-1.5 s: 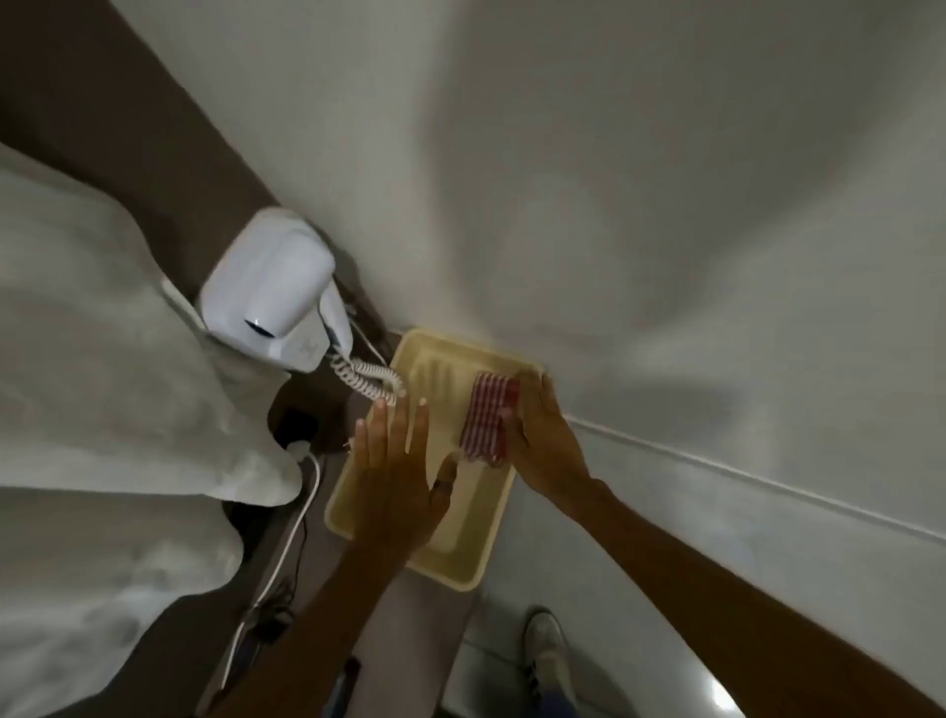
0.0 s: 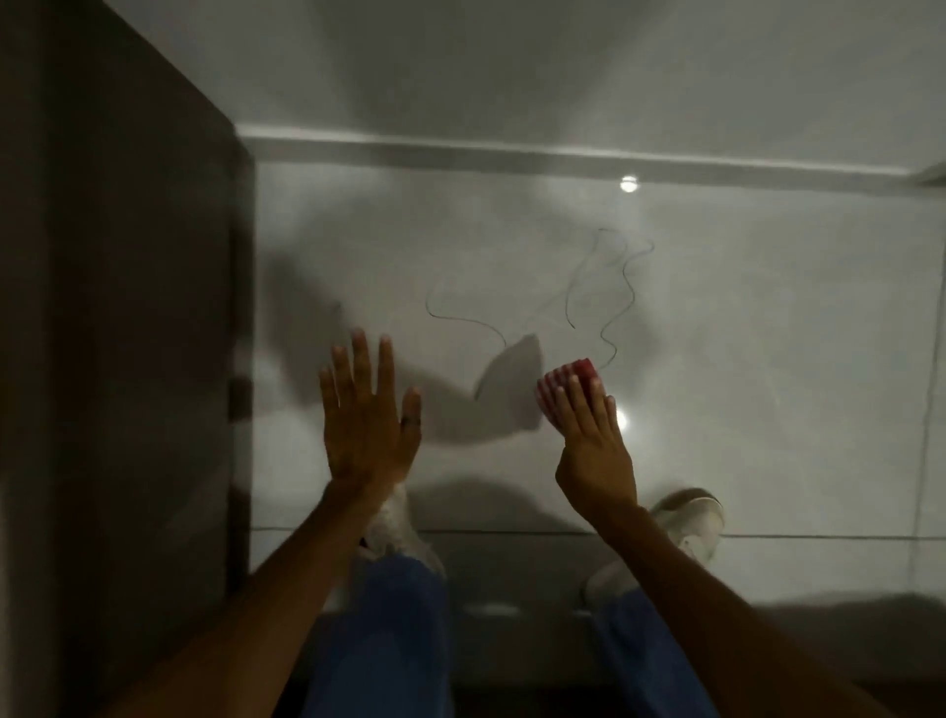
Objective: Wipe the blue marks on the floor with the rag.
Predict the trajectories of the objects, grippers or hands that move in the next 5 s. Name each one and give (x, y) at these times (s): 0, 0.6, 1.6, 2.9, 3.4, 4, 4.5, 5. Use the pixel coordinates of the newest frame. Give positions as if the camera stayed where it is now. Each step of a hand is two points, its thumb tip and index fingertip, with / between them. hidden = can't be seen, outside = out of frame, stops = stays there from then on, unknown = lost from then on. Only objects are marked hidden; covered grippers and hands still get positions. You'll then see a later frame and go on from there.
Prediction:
red and white checkered rag: (569, 391) (609, 306) (628, 255) (469, 400) (526, 293) (475, 258) (429, 280) (531, 217)
left hand: (414, 387)/(378, 335) (418, 346)/(383, 319) stops
right hand: (582, 450)/(564, 380) (589, 335)/(600, 295) (607, 275)/(628, 235) (480, 432)/(451, 405) (503, 321)/(515, 283) (449, 282)/(461, 241) (423, 311)/(409, 273) (513, 242)/(522, 202)

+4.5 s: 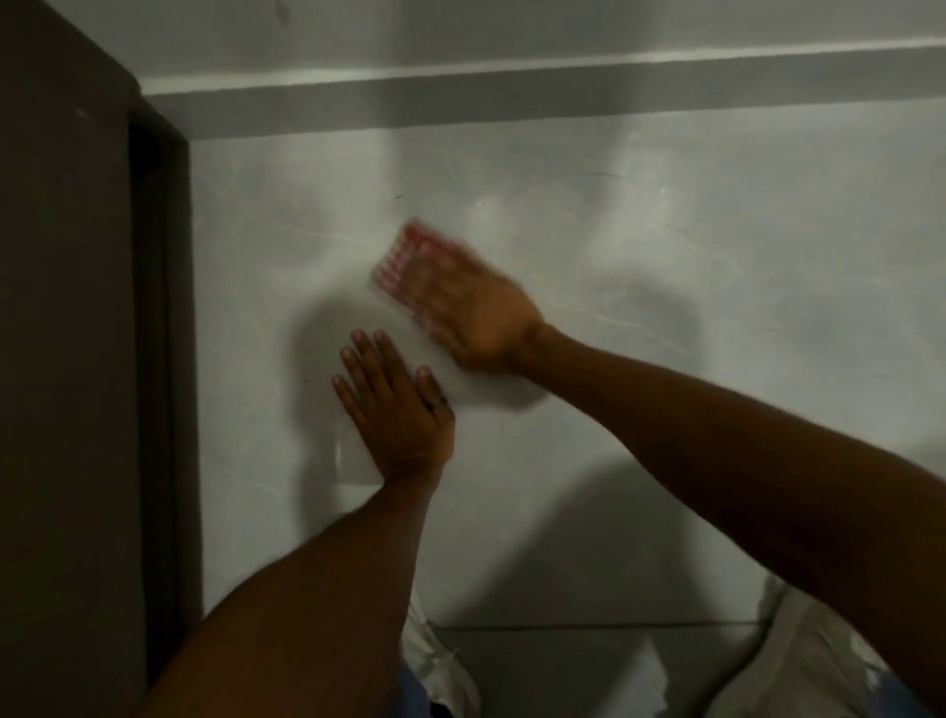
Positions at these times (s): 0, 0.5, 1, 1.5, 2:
red and white checkered rag: (421, 269) (559, 169) (575, 194) (528, 441) (671, 246)
right hand: (416, 314)/(394, 264) (537, 207)/(545, 151) (537, 226)/(559, 171) (553, 475)/(509, 448) (636, 296)/(666, 222)

